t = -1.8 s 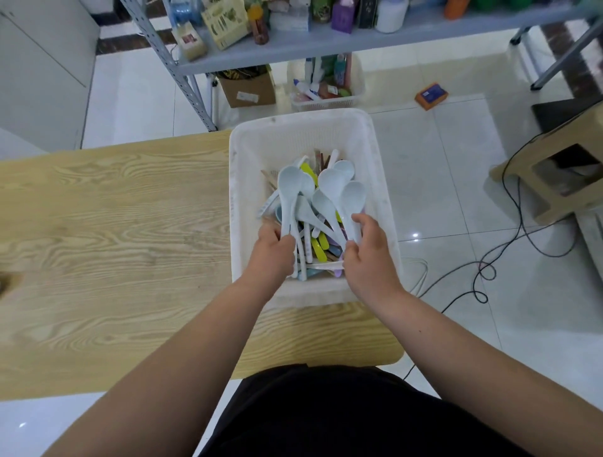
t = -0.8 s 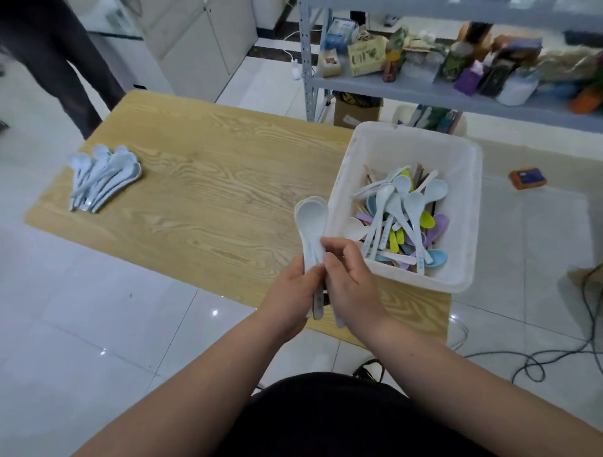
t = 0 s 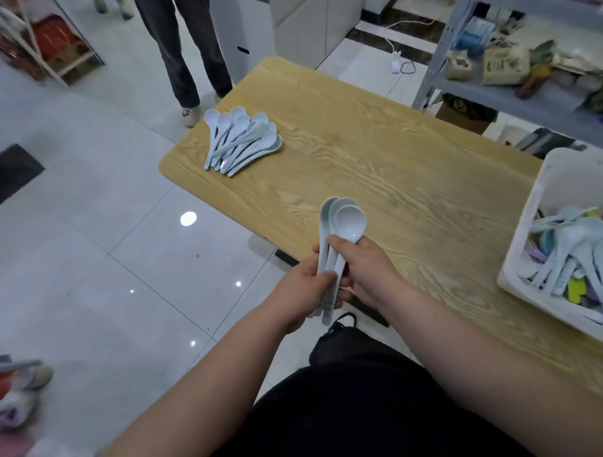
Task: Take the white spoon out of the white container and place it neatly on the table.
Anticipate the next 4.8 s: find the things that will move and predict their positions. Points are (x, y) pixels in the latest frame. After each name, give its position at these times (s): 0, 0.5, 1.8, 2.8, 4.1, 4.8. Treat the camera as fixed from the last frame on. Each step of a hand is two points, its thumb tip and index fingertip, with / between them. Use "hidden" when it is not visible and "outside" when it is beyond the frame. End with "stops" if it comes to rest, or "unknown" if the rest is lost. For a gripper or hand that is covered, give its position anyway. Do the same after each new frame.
bunch of pale blue spoons: (336, 245) (295, 166) (254, 141) (257, 136) hidden hidden
bunch of pale blue spoons: hidden hidden hidden hidden outside (579, 249)
left hand: (329, 272)/(343, 263) (283, 187)/(293, 184) (224, 142)/(236, 133) (267, 183)/(284, 175) (534, 265)/(551, 263) (563, 268)/(550, 258)
right hand: (332, 237)/(321, 248) (299, 168)/(294, 170) (270, 146)/(270, 143) (283, 198)/(291, 190) (544, 303)/(536, 293) (595, 308)/(601, 287)

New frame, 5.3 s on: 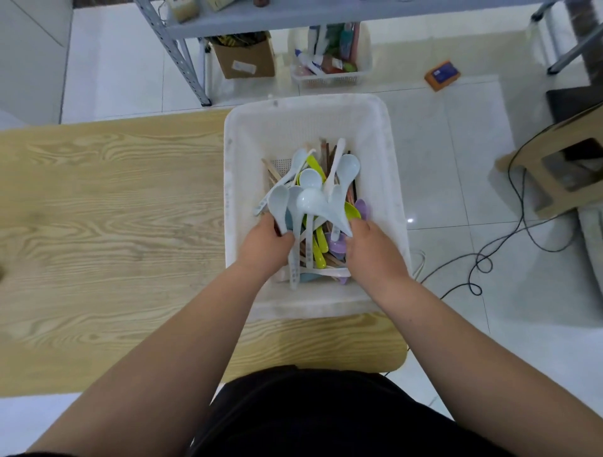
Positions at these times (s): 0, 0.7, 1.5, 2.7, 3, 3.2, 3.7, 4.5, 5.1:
bunch of pale blue spoons: (294, 219) (259, 283) outside outside (12, 299) outside outside outside outside
left hand: (290, 232)/(286, 224) (269, 284)/(268, 272) outside/(0, 435) outside outside outside outside outside outside/(18, 435)
right hand: (351, 247)/(346, 229) (297, 284)/(283, 278) outside outside outside/(7, 312) outside outside outside outside

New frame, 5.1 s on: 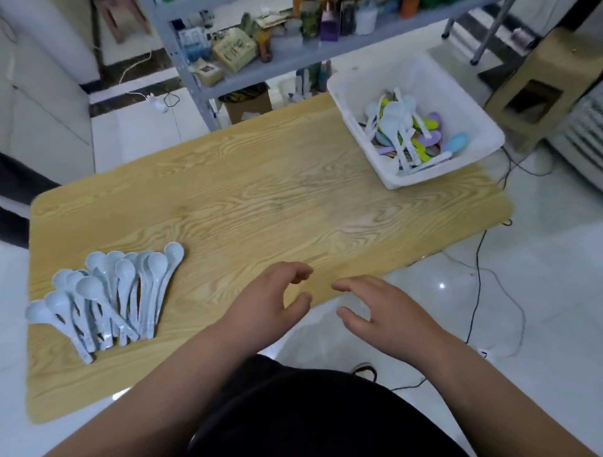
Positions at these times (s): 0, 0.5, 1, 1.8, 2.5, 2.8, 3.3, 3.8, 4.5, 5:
bunch of pale blue spoons: (396, 132) (396, 132) (396, 132) (398, 128) (395, 136) (398, 134) (398, 134) (407, 117) (365, 141) (358, 150)
left hand: (308, 295)/(310, 271) (386, 233)/(385, 217) (407, 170)/(404, 154) (409, 147)/(399, 142) (408, 144)/(401, 146) (412, 145)/(408, 145) (413, 142)/(405, 147) (424, 129)/(422, 122) (387, 150)/(378, 140) (378, 156)/(366, 149)
right hand: (338, 307)/(329, 281) (415, 229)/(404, 217) (429, 186)/(417, 180) (422, 138)/(416, 137) (436, 135)/(429, 127) (436, 137)/(434, 124) (444, 138)/(442, 143) (448, 127)/(446, 128) (416, 141)/(403, 138) (378, 149)/(365, 137)

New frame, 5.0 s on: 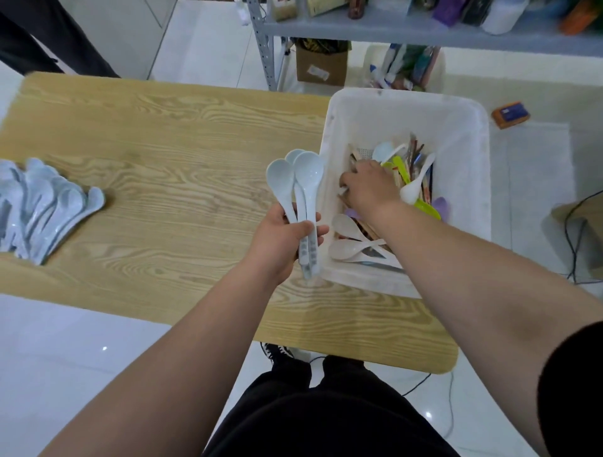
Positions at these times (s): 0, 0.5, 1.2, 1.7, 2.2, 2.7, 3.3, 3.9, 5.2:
bunch of pale blue spoons: (301, 203) (342, 209) (323, 238) (324, 273) (187, 338) outside outside outside outside
left hand: (308, 227)/(306, 208) (341, 244)/(348, 222) (333, 258)/(339, 231) (332, 297)/(333, 260) (215, 338)/(216, 315) (42, 357)/(42, 334) (9, 274)/(13, 265) outside outside
right hand: (348, 206)/(344, 182) (375, 235)/(353, 221) (357, 297)/(333, 266) (322, 271)/(321, 252) (204, 320)/(205, 299) (44, 336)/(39, 323) (46, 254)/(55, 245) (46, 206)/(56, 198) (27, 229)/(47, 207)

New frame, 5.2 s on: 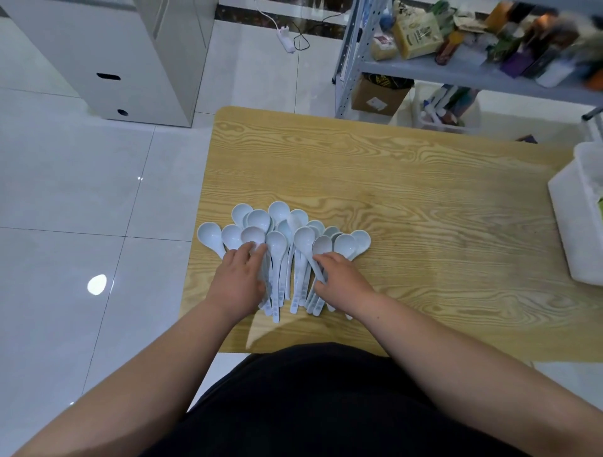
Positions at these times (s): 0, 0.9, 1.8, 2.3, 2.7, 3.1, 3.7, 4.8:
bunch of pale blue spoons: (287, 261) (409, 297) hidden hidden hidden hidden hidden hidden
left hand: (252, 289)/(255, 251) (507, 357)/(506, 331) outside outside outside/(599, 260) (592, 265)/(584, 252) outside/(598, 254) outside
right hand: (317, 280)/(315, 254) (532, 373)/(519, 347) outside outside outside outside outside outside

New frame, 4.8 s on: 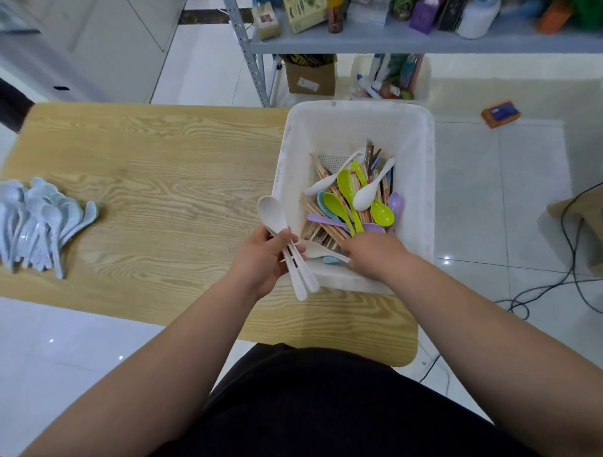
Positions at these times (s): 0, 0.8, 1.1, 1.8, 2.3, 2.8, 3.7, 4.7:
bunch of white spoons: (285, 240) (222, 254) (168, 268) (134, 260) (126, 222) (127, 228) stops
left hand: (288, 232)/(291, 234) (236, 264)/(240, 253) (182, 274)/(185, 263) (135, 278)/(142, 262) (110, 231)/(115, 223) (106, 248)/(114, 230) (237, 315)/(249, 290) (325, 217)/(322, 194)
right hand: (350, 257)/(347, 255) (238, 279)/(236, 267) (170, 295)/(172, 280) (140, 276)/(130, 268) (133, 241)/(140, 236) (130, 265)/(153, 246) (256, 325)/(266, 298) (386, 198)/(370, 186)

